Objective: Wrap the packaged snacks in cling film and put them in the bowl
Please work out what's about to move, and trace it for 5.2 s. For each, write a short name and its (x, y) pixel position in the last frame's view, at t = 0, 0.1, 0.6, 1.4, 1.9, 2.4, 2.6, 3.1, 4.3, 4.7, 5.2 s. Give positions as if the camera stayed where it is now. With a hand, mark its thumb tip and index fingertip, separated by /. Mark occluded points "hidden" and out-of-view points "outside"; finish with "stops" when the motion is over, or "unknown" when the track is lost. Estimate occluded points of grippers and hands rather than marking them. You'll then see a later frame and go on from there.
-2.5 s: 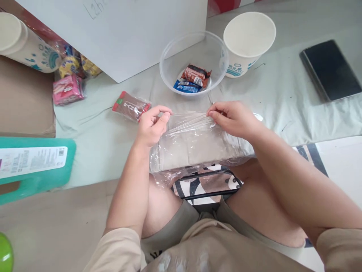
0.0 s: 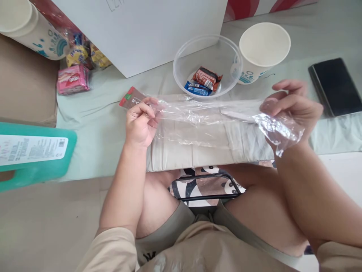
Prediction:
clear cling film sheet: (218, 123) (220, 122) (216, 125) (214, 120) (206, 126) (199, 162) (203, 107) (201, 116) (201, 139) (200, 124) (203, 124)
left hand: (157, 109)/(148, 119) (147, 103)/(148, 119) (136, 96)/(144, 119) (172, 112)/(161, 102) (169, 126)/(164, 98) (155, 147)/(174, 108) (134, 103)/(188, 105) (180, 109)/(182, 118) (180, 129)/(191, 131) (179, 116)/(184, 105) (190, 124)/(189, 123)
right hand: (259, 102)/(266, 114) (259, 102)/(265, 118) (273, 103)/(271, 104) (252, 109)/(265, 100) (276, 104)/(271, 96) (204, 162)/(211, 158) (211, 120)/(220, 122) (208, 119)/(222, 132) (224, 114)/(222, 106) (215, 122)/(221, 104) (212, 124)/(212, 119)

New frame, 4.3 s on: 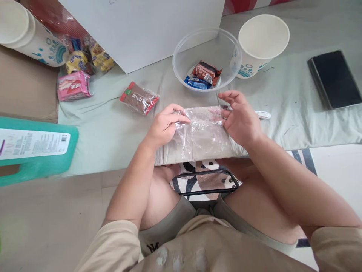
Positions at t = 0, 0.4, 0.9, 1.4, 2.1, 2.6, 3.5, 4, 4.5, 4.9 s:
clear cling film sheet: (201, 132) (200, 117) (202, 117) (199, 122) (201, 123) (204, 117) (199, 96) (251, 48) hidden hidden
left hand: (180, 123)/(191, 125) (179, 108)/(184, 99) (190, 117)/(188, 117) (185, 120)/(186, 110) (204, 127)/(202, 105) (203, 123)/(195, 101) (189, 91)/(195, 86) (253, 22)/(251, 38) (245, 42)/(261, 35) (238, 47)/(238, 53)
right hand: (224, 107)/(221, 99) (214, 115)/(220, 97) (211, 117)/(212, 112) (210, 126)/(215, 106) (204, 129)/(198, 121) (208, 121)/(212, 114) (252, 80)/(249, 90) (310, 49)/(293, 70) (312, 51)/(292, 71) (295, 59)/(288, 71)

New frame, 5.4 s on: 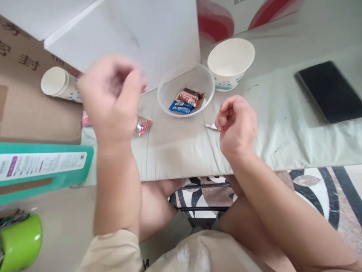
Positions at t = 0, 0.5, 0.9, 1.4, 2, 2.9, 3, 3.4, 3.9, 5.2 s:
red-brown and pink snack packets: (143, 126) (135, 126) (167, 153) (177, 155) (177, 155) (173, 158) (174, 159) (173, 156) (176, 155) (177, 157)
clear cling film sheet: (143, 126) (136, 125) (168, 153) (178, 155) (178, 154) (175, 157) (177, 159) (175, 156) (179, 154) (179, 155)
white utility knife: (213, 127) (213, 127) (213, 127) (213, 127) (213, 127) (229, 131) (229, 136) (187, 167) (206, 161) (228, 143)
left hand: (138, 85)/(145, 87) (145, 133)/(135, 121) (159, 148)/(162, 154) (172, 152)/(170, 148) (180, 169)/(169, 145) (171, 171)/(165, 141) (172, 168)/(163, 139) (177, 169)/(165, 141) (176, 164)/(166, 141) (144, 159)/(140, 150)
right hand: (235, 93)/(222, 116) (180, 136)/(185, 150) (186, 148)/(187, 151) (199, 153)/(198, 153) (199, 153)/(198, 154) (228, 138)/(228, 132) (229, 141)/(228, 136) (187, 173)/(186, 174) (212, 166)/(212, 172) (223, 153)/(218, 146)

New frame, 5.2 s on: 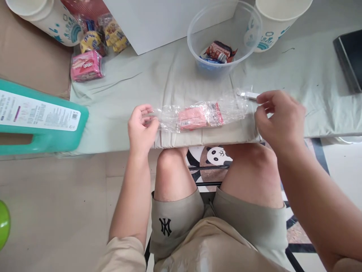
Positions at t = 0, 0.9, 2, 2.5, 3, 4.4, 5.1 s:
red-brown and pink snack packets: (200, 116) (200, 116) (193, 118) (193, 118) hidden (221, 43) (221, 43)
clear cling film sheet: (201, 115) (199, 128) (187, 116) (194, 106) (197, 125) (216, 123) (217, 125)
left hand: (157, 119)/(153, 108) (172, 154)/(176, 157) (153, 93)/(155, 88) (197, 115)/(197, 99) (217, 96)/(224, 97) (198, 114)/(200, 106) (155, 96)/(155, 87)
right hand: (257, 109)/(251, 102) (230, 149)/(228, 148) (200, 124)/(192, 105) (197, 125)/(191, 109) (197, 125)/(192, 108) (258, 137)/(243, 125) (251, 154)/(251, 154)

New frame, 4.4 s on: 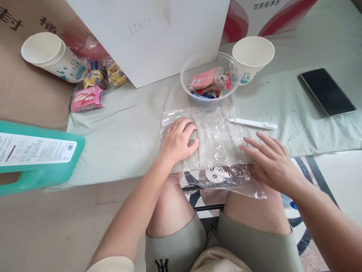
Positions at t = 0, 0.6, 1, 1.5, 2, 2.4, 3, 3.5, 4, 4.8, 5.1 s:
clear cling film sheet: (212, 147) (214, 150) (215, 152) (215, 154) (205, 153) (205, 150) (204, 144) (204, 139) (204, 142) (197, 144) (195, 149)
left hand: (195, 139)/(196, 131) (155, 129)/(155, 120) (176, 173)/(180, 176) (162, 157)/(161, 162) (159, 150)/(160, 152) (158, 143)/(160, 153) (162, 145)/(160, 135) (166, 149)/(158, 125) (167, 147)/(169, 139) (183, 166)/(178, 147) (176, 173)/(169, 156)
right hand: (254, 160)/(238, 150) (249, 178)/(250, 179) (252, 177)/(253, 173) (260, 162)/(257, 170) (252, 151)/(246, 157) (249, 143)/(247, 156) (246, 135)/(238, 131) (238, 136)/(247, 114) (250, 141)/(245, 127) (212, 172)/(202, 159) (195, 174)/(189, 176)

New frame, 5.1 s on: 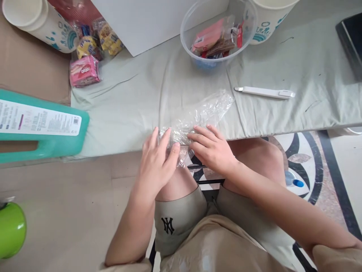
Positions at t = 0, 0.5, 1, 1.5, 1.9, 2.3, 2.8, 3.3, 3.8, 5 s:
clear cling film sheet: (195, 123) (210, 123) (205, 124) (217, 129) (221, 136) (208, 132) (203, 117) (203, 116) (199, 119) (197, 128)
left hand: (175, 145)/(168, 130) (202, 126)/(213, 124) (176, 144)/(198, 137) (210, 141)/(219, 129) (203, 135)/(210, 131) (194, 143)/(196, 147) (183, 124)/(187, 124) (182, 111)/(184, 114) (179, 113)/(182, 113) (186, 138)/(198, 138)
right hand: (194, 147)/(189, 149) (217, 155)/(214, 158) (228, 146)/(230, 149) (243, 118)/(246, 130) (240, 134)/(240, 129) (229, 142)/(225, 147) (224, 120)/(224, 108) (229, 127)/(234, 112) (235, 130)/(226, 124) (230, 148)/(233, 111)

